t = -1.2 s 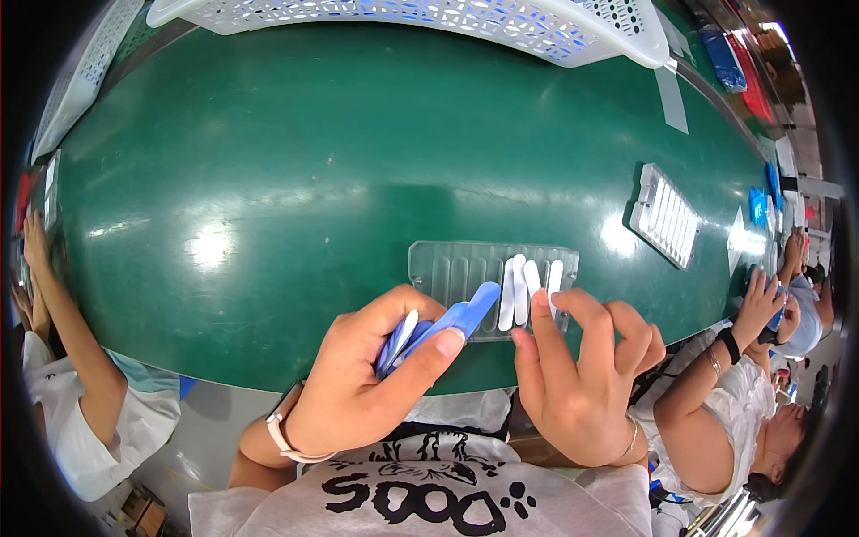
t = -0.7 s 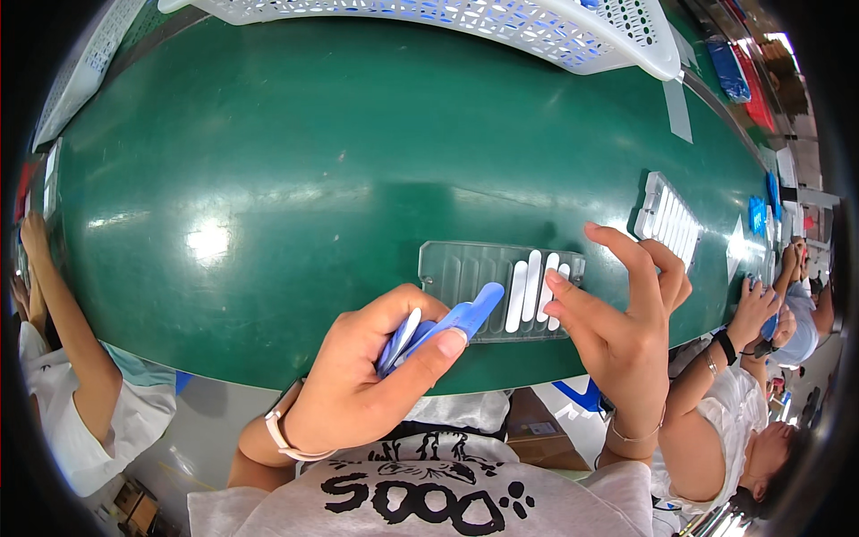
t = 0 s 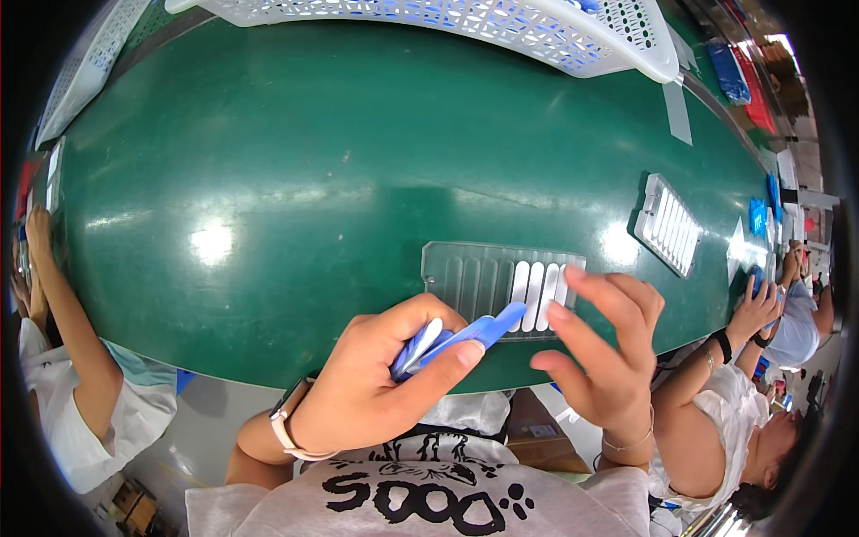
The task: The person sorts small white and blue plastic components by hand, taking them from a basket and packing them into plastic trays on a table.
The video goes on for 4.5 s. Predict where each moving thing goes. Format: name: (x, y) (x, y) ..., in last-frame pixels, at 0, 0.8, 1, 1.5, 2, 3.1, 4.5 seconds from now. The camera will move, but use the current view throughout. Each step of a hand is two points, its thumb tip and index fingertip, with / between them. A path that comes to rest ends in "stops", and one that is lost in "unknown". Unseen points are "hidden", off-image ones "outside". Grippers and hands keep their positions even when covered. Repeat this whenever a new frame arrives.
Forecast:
bunch of blue and white plastic pieces: (443, 344) (409, 344) (410, 362) (408, 366) (374, 354) (428, 395) (383, 370)
white and blue plastic piece: hidden (509, 312) (503, 298) stops
white and blue plastic piece: hidden hidden hidden (459, 361) (470, 294) stops
white and blue plastic piece: hidden hidden hidden hidden (408, 336) (468, 395) (485, 283)
left hand: (470, 350)/(452, 352) (440, 358)/(454, 363) (443, 373)/(443, 375) (451, 372)/(465, 362) (409, 354)/(430, 358) (413, 364)/(457, 359) (441, 385)/(438, 296)
right hand: (529, 365)/(550, 311) (528, 306)/(533, 281) (510, 287)/(519, 239) (482, 356)/(479, 341) (476, 348)/(494, 325) (471, 395)/(478, 384) (499, 399)/(468, 399)

